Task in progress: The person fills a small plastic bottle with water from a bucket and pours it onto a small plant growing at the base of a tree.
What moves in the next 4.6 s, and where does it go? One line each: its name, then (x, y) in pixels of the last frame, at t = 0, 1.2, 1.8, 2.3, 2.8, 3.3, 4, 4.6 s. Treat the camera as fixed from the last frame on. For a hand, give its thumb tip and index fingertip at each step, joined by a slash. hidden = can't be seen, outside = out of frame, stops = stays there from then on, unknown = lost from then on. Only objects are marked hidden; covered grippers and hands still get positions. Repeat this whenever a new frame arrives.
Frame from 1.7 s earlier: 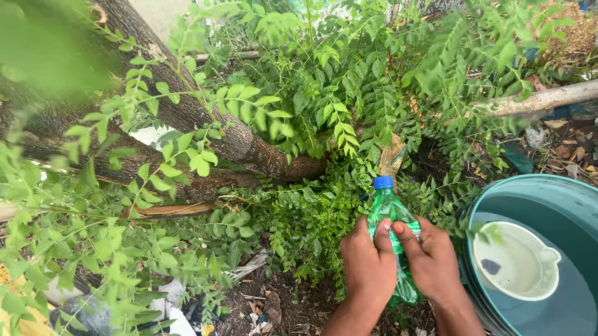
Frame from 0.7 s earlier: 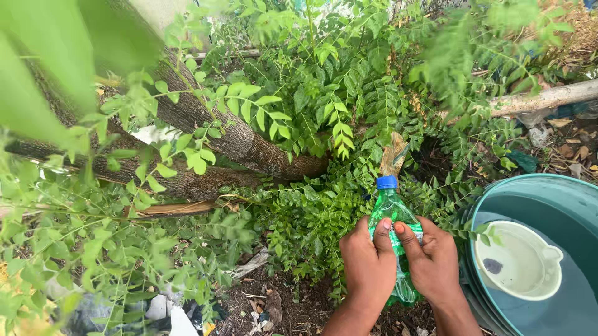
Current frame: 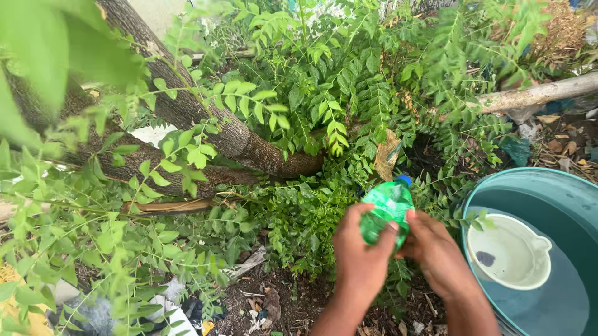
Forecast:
green plastic Sprite bottle with blue cap: (386, 213) (466, 222) (428, 232) (428, 253) (390, 225) (386, 222) (381, 224) (380, 227)
left hand: (395, 225)/(375, 207) (416, 235)/(405, 186) (404, 236)/(404, 212) (399, 242)/(404, 228) (421, 237)/(382, 204) (394, 251)/(374, 226) (379, 244)/(366, 247) (381, 248)/(366, 252)
right hand: (414, 218)/(402, 215) (484, 231)/(488, 210) (409, 241)/(412, 216) (415, 236)/(423, 222) (404, 227)/(406, 210) (397, 221)/(382, 216) (381, 217)/(373, 227) (381, 220)/(375, 230)

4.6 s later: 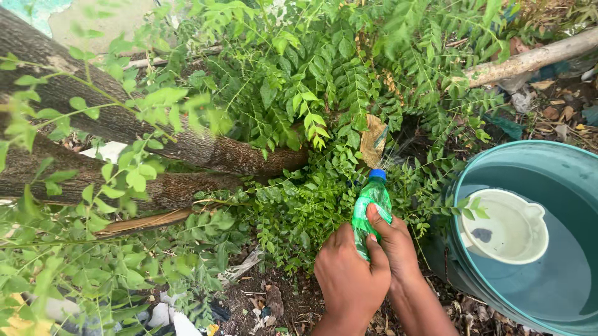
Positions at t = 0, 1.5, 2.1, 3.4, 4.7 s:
green plastic Sprite bottle with blue cap: (371, 215) (350, 239) (359, 234) (356, 222) (360, 218)
left hand: (372, 238)/(357, 243) (338, 233)/(331, 239) (346, 234)/(340, 237) (355, 229)/(345, 218) (349, 229)/(351, 213)
right hand: (372, 206)/(368, 217) (343, 224)/(340, 225) (352, 220)/(349, 219) (363, 222)/(355, 218) (356, 223)/(357, 213)

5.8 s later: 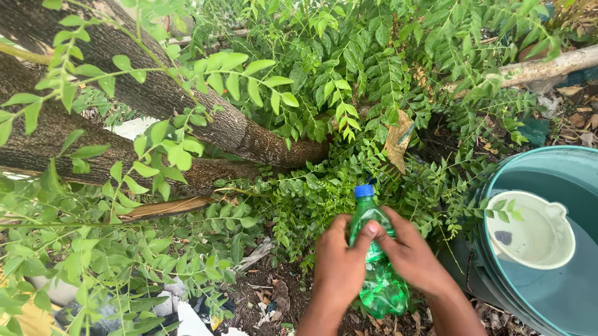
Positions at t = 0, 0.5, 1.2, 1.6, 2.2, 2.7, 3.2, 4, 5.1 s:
green plastic Sprite bottle with blue cap: (377, 250) (378, 212) (439, 214) (498, 191) (440, 193) (440, 211) (447, 226) (548, 156) (519, 158)
left hand: (376, 223)/(364, 231) (380, 218)/(376, 214) (411, 227)/(401, 224) (450, 228)/(428, 154) (420, 204)/(426, 179) (413, 207)/(429, 172) (431, 209)/(437, 179) (584, 297)/(511, 179) (500, 236)/(449, 161)
right hand: (373, 230)/(376, 211) (388, 222)/(386, 209) (446, 230)/(465, 196) (495, 203)/(498, 161) (445, 205)/(442, 175) (432, 201)/(436, 174) (444, 196)/(449, 176) (533, 154)/(537, 157) (576, 165)/(520, 126)

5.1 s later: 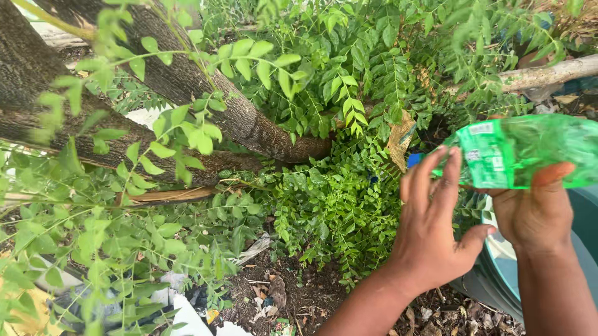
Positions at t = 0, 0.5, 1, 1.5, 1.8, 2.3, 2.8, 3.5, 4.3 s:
green plastic Sprite bottle with blue cap: (512, 154) (506, 166) (497, 184) (508, 180) (493, 188) (474, 193) (409, 160) (429, 194) (543, 165)
left hand: (492, 229)/(446, 155) (489, 242)/(441, 160) (500, 254)/(484, 174) (489, 238)/(476, 179) (453, 216)/(437, 159) (444, 218)/(432, 175) (424, 198)/(390, 136) (417, 199)/(420, 171) (416, 176)/(414, 145)
right hand: (564, 160)/(514, 125) (497, 161)/(523, 147) (512, 236)/(470, 140) (511, 192)/(524, 165) (473, 216)/(469, 148) (444, 211)/(446, 175) (428, 215)/(427, 150) (425, 202)/(423, 166) (513, 157)/(523, 157)

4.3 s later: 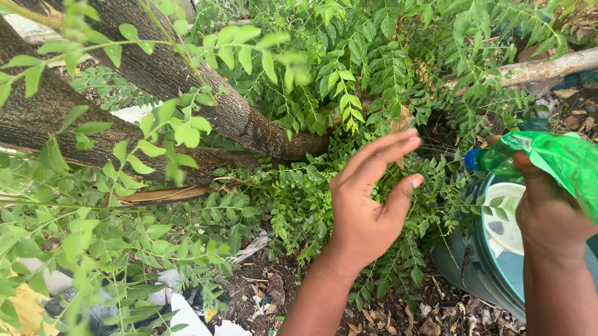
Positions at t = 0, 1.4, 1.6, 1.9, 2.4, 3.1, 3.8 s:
green plastic Sprite bottle with blue cap: (547, 163) (441, 190) (421, 183) (421, 183) (442, 198) (404, 174) (414, 192)
left hand: (418, 175)/(415, 143) (463, 258)/(435, 154) (459, 211)/(414, 149) (458, 199)/(414, 157) (482, 235)/(443, 179) (409, 192)/(402, 164) (413, 192)/(395, 187)
right hand: (515, 155)/(526, 155) (446, 174)/(452, 147) (430, 186)/(432, 156) (429, 190)/(426, 156) (430, 194)/(438, 177) (446, 177)/(460, 128) (424, 166)/(409, 171)

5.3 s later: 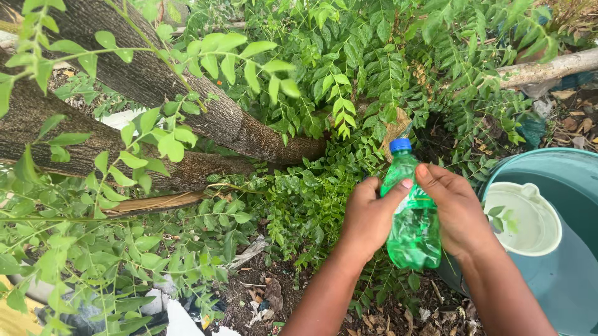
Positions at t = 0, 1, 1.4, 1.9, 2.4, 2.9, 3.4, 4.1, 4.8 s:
green plastic Sprite bottle with blue cap: (410, 207) (402, 213) (402, 214) (401, 215) (404, 185) (412, 204) (405, 225) (412, 213) (412, 205)
left hand: (406, 183)/(400, 196) (393, 182)/(393, 170) (391, 183)/(390, 170) (390, 183)/(389, 169) (428, 233)/(376, 159) (389, 223)/(410, 170) (381, 245)/(410, 195) (392, 235)/(416, 188) (393, 229)/(410, 176)
right hand: (422, 169)/(408, 173) (399, 187)/(395, 173) (400, 187)/(396, 173) (399, 187)/(393, 179) (413, 178)/(418, 159) (448, 176)/(457, 189) (447, 199)/(460, 197) (463, 218)/(472, 205) (462, 207)/(459, 182)

